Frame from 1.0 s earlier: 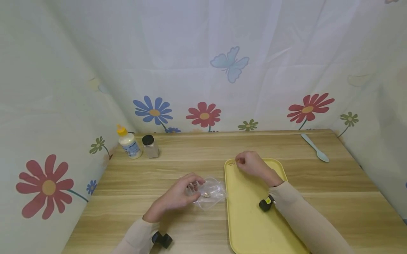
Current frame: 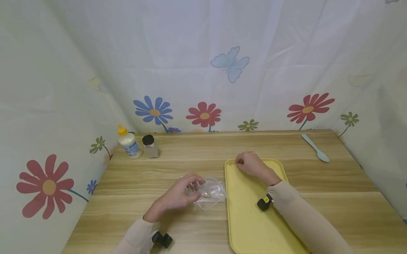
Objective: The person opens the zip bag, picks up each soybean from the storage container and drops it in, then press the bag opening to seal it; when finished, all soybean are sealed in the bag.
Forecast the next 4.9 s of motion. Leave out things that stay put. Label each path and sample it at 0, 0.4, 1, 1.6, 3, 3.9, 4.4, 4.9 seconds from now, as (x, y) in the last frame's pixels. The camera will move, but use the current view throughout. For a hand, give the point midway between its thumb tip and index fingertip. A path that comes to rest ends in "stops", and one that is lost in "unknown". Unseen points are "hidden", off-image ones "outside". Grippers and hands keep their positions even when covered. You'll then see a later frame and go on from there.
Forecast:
soybean: hidden (235, 164) (232, 162) (225, 167) (213, 183) hidden hidden hidden
right hand: (232, 163) (232, 162) (228, 162) (221, 167) (209, 183) (214, 176) (221, 168) (225, 165)

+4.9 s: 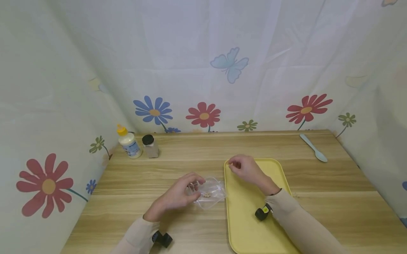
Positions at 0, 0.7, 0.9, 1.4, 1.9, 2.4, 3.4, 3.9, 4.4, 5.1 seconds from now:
soybean: hidden hidden hidden hidden (231, 163) (232, 162) (231, 160) (230, 162) (228, 165) (218, 176)
right hand: (225, 164) (229, 161) (229, 162) (228, 163) (228, 163) (228, 162) (227, 161) (226, 163) (224, 166) (216, 176)

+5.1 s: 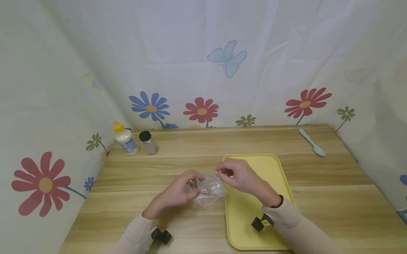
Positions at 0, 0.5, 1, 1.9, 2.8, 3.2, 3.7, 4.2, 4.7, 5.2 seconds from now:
soybean: (216, 172) (212, 179) (209, 182) hidden hidden hidden hidden hidden hidden hidden
right hand: (213, 173) (208, 179) (206, 183) (214, 173) (223, 163) (224, 162) (225, 160) stops

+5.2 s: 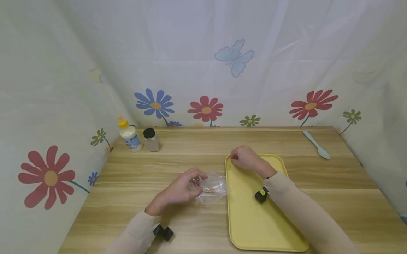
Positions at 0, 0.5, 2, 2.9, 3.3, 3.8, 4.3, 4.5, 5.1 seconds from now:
soybean: (231, 159) (231, 158) (217, 173) (215, 175) hidden hidden hidden hidden hidden
right hand: (227, 158) (227, 158) (214, 173) (212, 176) (213, 173) (216, 167) (220, 164) (221, 163) (223, 163)

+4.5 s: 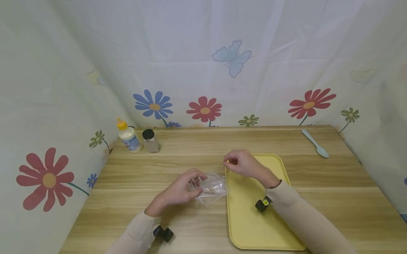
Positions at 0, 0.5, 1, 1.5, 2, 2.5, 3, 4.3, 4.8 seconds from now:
soybean: hidden hidden hidden hidden hidden (227, 166) (228, 164) (222, 164) (218, 170)
right hand: (220, 163) (223, 163) (223, 165) (223, 166) (223, 166) (224, 166) (225, 164) (218, 166) (214, 171)

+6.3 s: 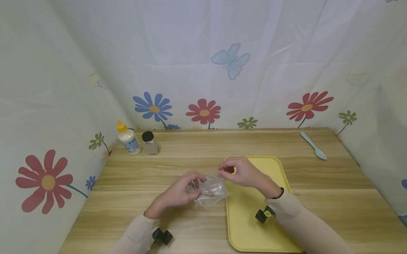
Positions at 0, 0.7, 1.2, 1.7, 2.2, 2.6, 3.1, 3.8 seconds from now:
right hand: (215, 172) (220, 167) (222, 168) (223, 169) stops

